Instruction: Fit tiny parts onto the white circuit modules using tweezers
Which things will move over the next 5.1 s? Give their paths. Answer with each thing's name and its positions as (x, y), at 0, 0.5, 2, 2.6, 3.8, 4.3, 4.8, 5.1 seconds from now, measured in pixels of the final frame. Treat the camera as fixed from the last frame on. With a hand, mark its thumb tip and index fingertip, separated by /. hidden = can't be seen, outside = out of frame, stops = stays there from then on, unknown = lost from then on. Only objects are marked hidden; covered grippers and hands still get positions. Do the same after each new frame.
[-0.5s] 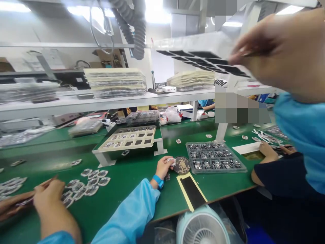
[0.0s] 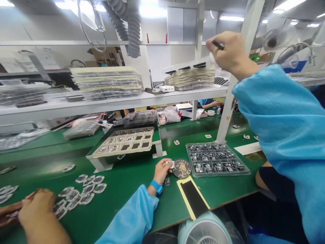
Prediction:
black tweezers: (217, 45) (207, 55) (215, 96) hidden (187, 154) stops
right hand: (207, 48)/(205, 46) (201, 58)/(207, 66) (201, 102)/(199, 104) (200, 168)/(197, 166) (180, 159)/(183, 162) stops

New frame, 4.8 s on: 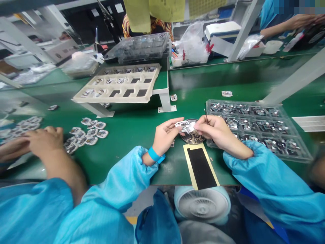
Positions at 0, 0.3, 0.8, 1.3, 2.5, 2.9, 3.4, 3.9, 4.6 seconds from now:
black tweezers: (207, 121) (207, 120) (208, 120) (206, 120) (203, 120) (203, 121) (199, 121) stops
white circuit module: (182, 126) (180, 127) (184, 127) (182, 128) (185, 125) (185, 125) (185, 127) (187, 128) (189, 131)
left hand: (183, 125)/(184, 119) (181, 125)/(182, 119) (183, 124)/(184, 119) (184, 124)/(183, 122) (188, 131)/(185, 117) (188, 132)/(186, 118) (190, 133)/(187, 120) (192, 131)/(191, 123) (191, 132)/(191, 128)
right hand: (193, 126)/(199, 130) (193, 125)/(198, 129) (194, 125)/(200, 129) (195, 126)/(200, 129) (190, 125)/(194, 131) (190, 124)/(194, 130) (187, 130)/(191, 123) (186, 131)/(192, 130) (190, 126)/(191, 126)

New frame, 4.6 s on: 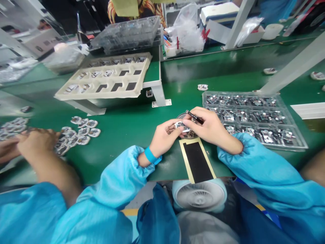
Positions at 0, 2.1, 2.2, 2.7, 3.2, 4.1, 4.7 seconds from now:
black tweezers: (194, 117) (199, 115) (196, 121) (191, 127) (192, 125) (203, 113) (201, 114)
white circuit module: (181, 126) hidden hidden hidden (120, 102) stops
white circuit module: (149, 94) hidden (148, 105) (181, 126) (179, 129) stops
right hand: (185, 121)/(186, 120) (193, 117)/(192, 122) (187, 129)/(188, 129) (185, 136)/(185, 135) (186, 134)/(186, 132) (191, 118)/(193, 119) (190, 119)/(190, 119)

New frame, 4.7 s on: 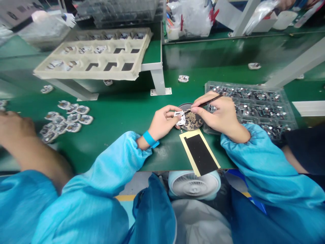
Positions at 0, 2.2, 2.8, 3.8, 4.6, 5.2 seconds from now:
black tweezers: (205, 103) (208, 98) (261, 70) (209, 97) (196, 108) (192, 117)
white circuit module: (180, 118) (175, 108) (173, 111) (176, 113) (176, 111) (174, 113)
small circuit board: hidden hidden hidden (201, 98) (185, 108) (180, 113)
left hand: (183, 117)/(181, 112) (176, 109)/(173, 101) (181, 110)/(175, 105) (177, 111)/(178, 106) (177, 113)/(179, 105) (176, 114)/(181, 104)
right hand: (193, 108)/(192, 109) (197, 103)/(194, 103) (255, 64)/(230, 83) (201, 101)/(199, 99) (191, 112)/(193, 112) (190, 115)/(186, 114)

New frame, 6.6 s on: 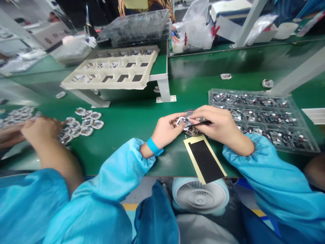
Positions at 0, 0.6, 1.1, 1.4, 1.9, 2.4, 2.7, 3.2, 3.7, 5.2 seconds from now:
black tweezers: (199, 123) (201, 124) (199, 124) (200, 123) (207, 112) (203, 120) (199, 112) (197, 108) (199, 109) (196, 118)
white circuit module: (182, 122) (185, 124) (184, 124) (185, 126) (184, 124) (180, 122) (182, 117) (184, 115) (185, 117) (182, 120)
small circuit board: (187, 123) (189, 125) (188, 125) (189, 127) (187, 125) (184, 123) (184, 117) (185, 115) (185, 117) hidden
left hand: (186, 125)/(188, 115) (189, 127)/(189, 119) (185, 127)/(189, 119) (184, 127)/(190, 119) (188, 125)/(187, 119) (184, 115)/(183, 116) (179, 116)/(184, 108) (187, 122)/(187, 107) (188, 124)/(186, 109) (184, 122)/(186, 118)
right hand: (194, 123)/(190, 120) (196, 124)/(192, 123) (195, 125)/(191, 123) (195, 125)/(191, 123) (200, 114)/(196, 108) (194, 129)/(198, 127) (188, 119)/(192, 120) (188, 117)/(191, 119) (187, 120)/(191, 112) (189, 121)/(188, 118)

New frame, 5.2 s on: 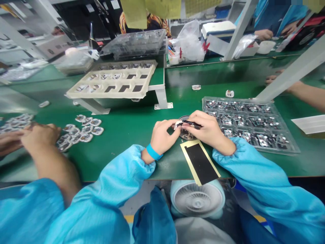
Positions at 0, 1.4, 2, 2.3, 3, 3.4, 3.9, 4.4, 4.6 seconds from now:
black tweezers: (190, 123) (214, 110) (206, 117) (207, 117) (205, 116) (195, 130) (195, 128) (197, 128) (204, 121)
white circuit module: (178, 125) (146, 101) stops
white circuit module: (136, 100) hidden (178, 119) (179, 120) (179, 119) (178, 125) (183, 132) stops
right hand: (184, 126)/(183, 123) (207, 106)/(205, 115) (196, 123)/(197, 121) (197, 123)/(197, 120) (198, 122)/(198, 122) (190, 138)/(189, 136) (189, 138)/(188, 135) (192, 135)/(191, 135) (195, 128)/(195, 127)

